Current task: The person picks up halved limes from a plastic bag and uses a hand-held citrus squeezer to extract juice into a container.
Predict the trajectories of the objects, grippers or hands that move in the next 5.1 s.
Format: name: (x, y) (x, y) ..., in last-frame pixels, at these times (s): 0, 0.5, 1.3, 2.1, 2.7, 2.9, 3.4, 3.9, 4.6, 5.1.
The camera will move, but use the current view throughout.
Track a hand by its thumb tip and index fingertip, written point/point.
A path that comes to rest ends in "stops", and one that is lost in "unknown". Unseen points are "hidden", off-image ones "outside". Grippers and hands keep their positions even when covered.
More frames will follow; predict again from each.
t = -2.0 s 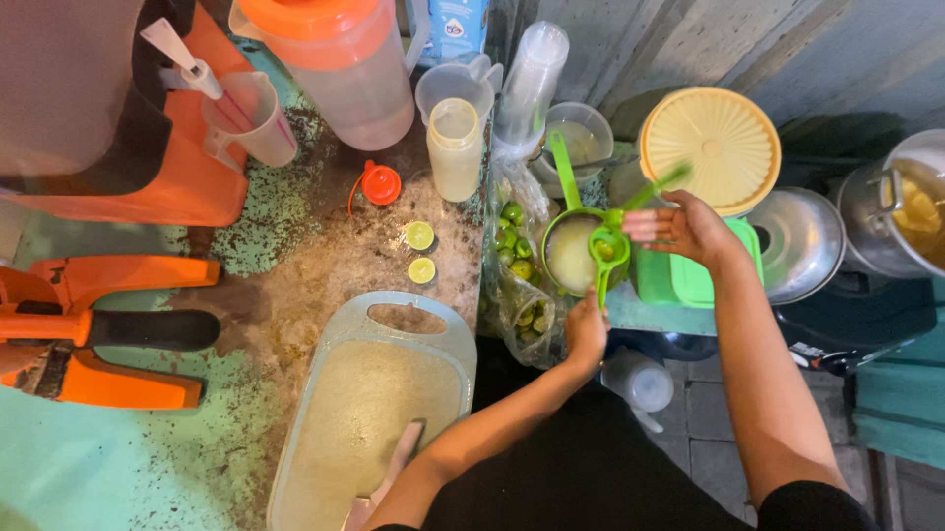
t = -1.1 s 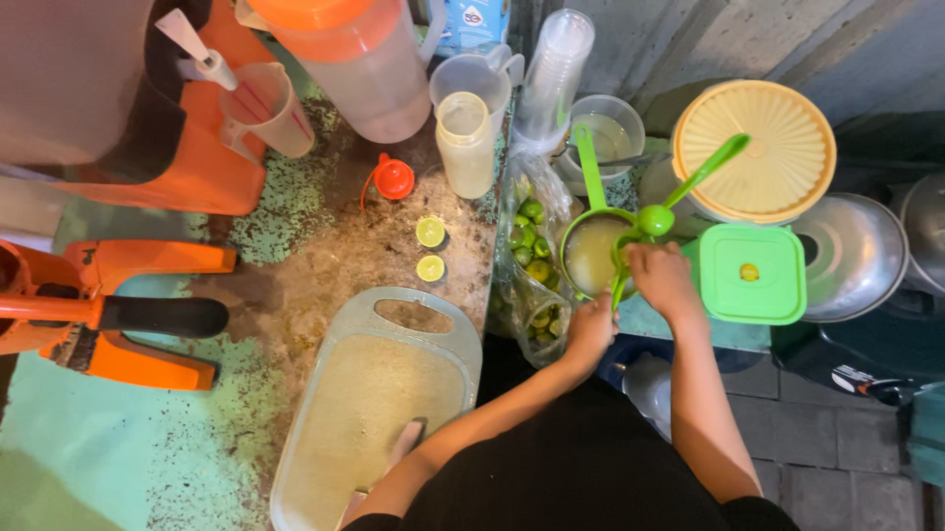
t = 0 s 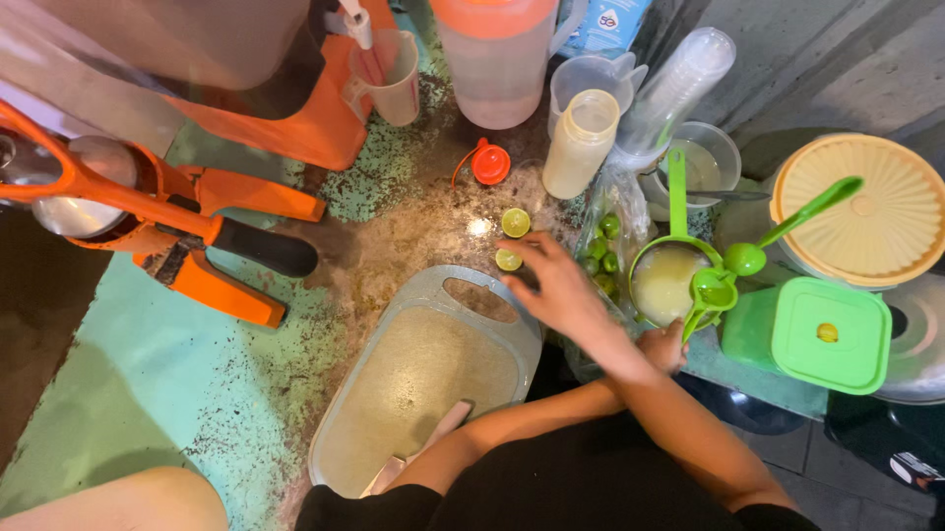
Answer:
green hand-held citrus squeezer: (721, 280) (730, 256) (725, 259) (735, 256) (721, 264) (726, 269) (747, 287) (726, 293) (712, 291) (711, 289)
lime half: (508, 258) (631, 253) (742, 272) (712, 270) hidden hidden hidden hidden hidden hidden
left hand: (681, 322)/(684, 354) (676, 309)/(677, 341) (680, 304)/(689, 337) (686, 306)/(689, 342) (681, 303)/(688, 333) (688, 307)/(697, 336) (697, 319)/(696, 327) (681, 314)/(676, 336) (680, 315)/(654, 339) (678, 313)/(651, 341)
right hand: (510, 281)/(502, 245) (630, 259)/(654, 245) (753, 267)/(765, 260) (722, 272)/(727, 255) (832, 224)/(784, 233) (793, 249)/(779, 254) (755, 314)/(706, 296) (714, 322)/(694, 310) (689, 319)/(682, 313) (688, 319)/(689, 319)

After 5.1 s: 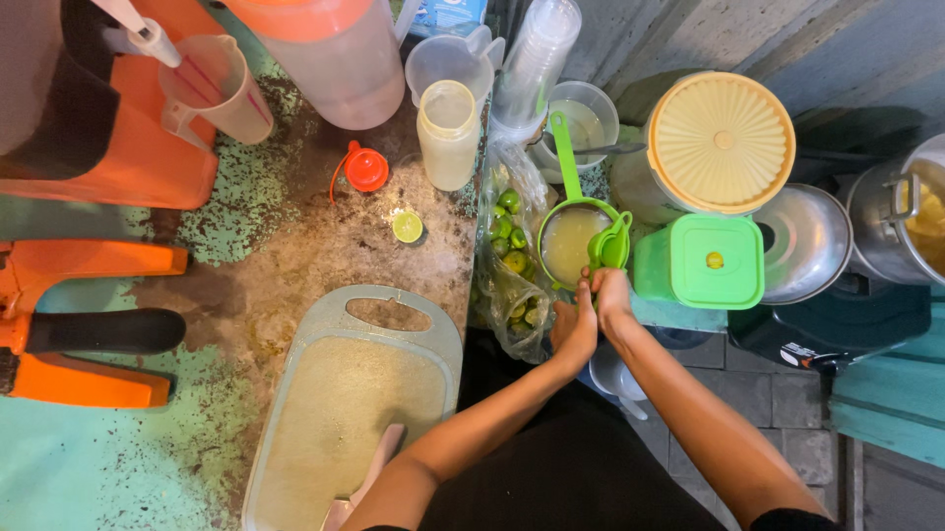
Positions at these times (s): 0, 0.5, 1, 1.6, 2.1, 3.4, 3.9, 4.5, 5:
green hand-held citrus squeezer: (610, 251) (611, 251) (618, 245) (621, 235) (624, 237) (615, 241) (614, 226) (620, 232) (628, 232)
lime half: (408, 226) (408, 226) (408, 226) (408, 226) (408, 226) (408, 226) (543, 241) (619, 241) (619, 248)
left hand: (584, 283)/(569, 313) (582, 286)/(568, 310) (591, 284)/(604, 308) (589, 290)/(603, 317) (593, 291)/(605, 319) (587, 291)/(598, 316) (581, 292)/(595, 318) (594, 291)/(608, 316) (598, 291)/(611, 318)
right hand: (597, 282)/(598, 282) (594, 279)/(593, 278) (613, 260)/(618, 277) (621, 256)/(620, 229) (614, 261)/(611, 245) (419, 251)/(412, 212) (542, 255)/(551, 233) (621, 247)/(633, 226) (614, 256)/(620, 240)

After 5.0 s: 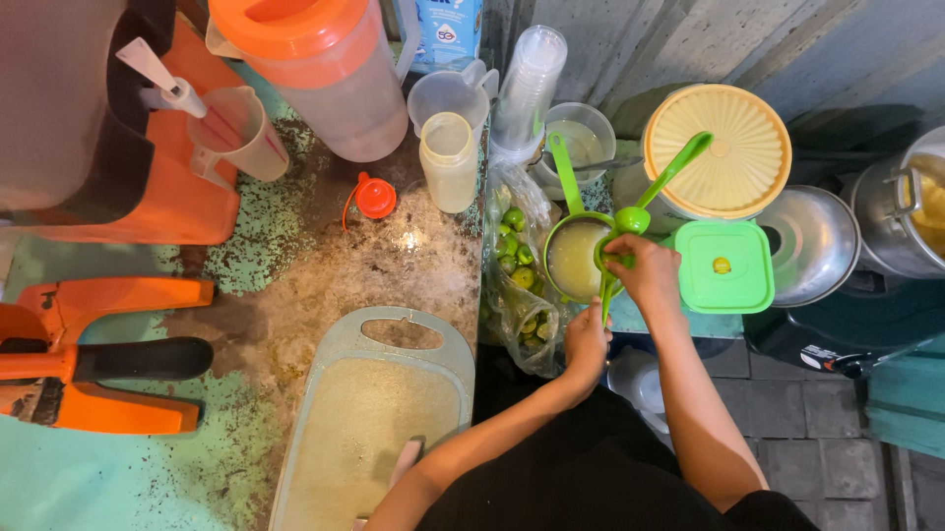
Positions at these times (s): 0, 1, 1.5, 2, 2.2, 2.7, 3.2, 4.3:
green hand-held citrus squeezer: (619, 240) (615, 242) (607, 248) (619, 253) (622, 252) (610, 260) (599, 262) (597, 266)
left hand: (594, 299)/(609, 326) (592, 297)/(607, 325) (586, 297)/(600, 321) (597, 298)/(606, 327) (596, 300)/(606, 325) (585, 301)/(597, 325) (572, 295)/(575, 315) (577, 295)/(569, 323)
right hand: (606, 264)/(611, 249) (669, 207)/(671, 200) (675, 204)/(651, 213) (627, 252)/(609, 268) (636, 274)/(595, 278) (610, 285)/(584, 282) (596, 289)/(586, 287) (591, 289)/(592, 297)

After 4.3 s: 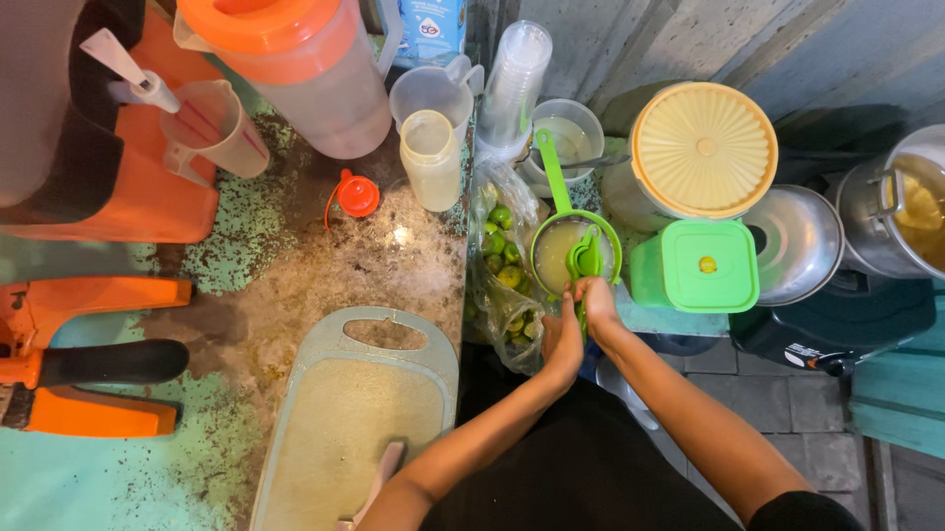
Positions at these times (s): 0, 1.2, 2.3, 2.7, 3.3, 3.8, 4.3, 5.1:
green hand-held citrus squeezer: (586, 265) (590, 237) (584, 241) (599, 239) (586, 258) (603, 249) (606, 246) (631, 262)
left hand: (565, 294)/(558, 323) (560, 289)/(572, 318) (559, 293)/(573, 322) (566, 289)/(577, 321) (559, 292)/(579, 306) (570, 290)/(597, 319) (551, 283)/(542, 274) (517, 271)/(519, 265)
right hand: (579, 288)/(580, 296) (593, 253)/(583, 245) (617, 229)/(598, 230) (689, 209)/(673, 187) (643, 244)/(639, 211) (601, 267)/(579, 287) (599, 275)/(610, 279) (627, 303)/(651, 274)

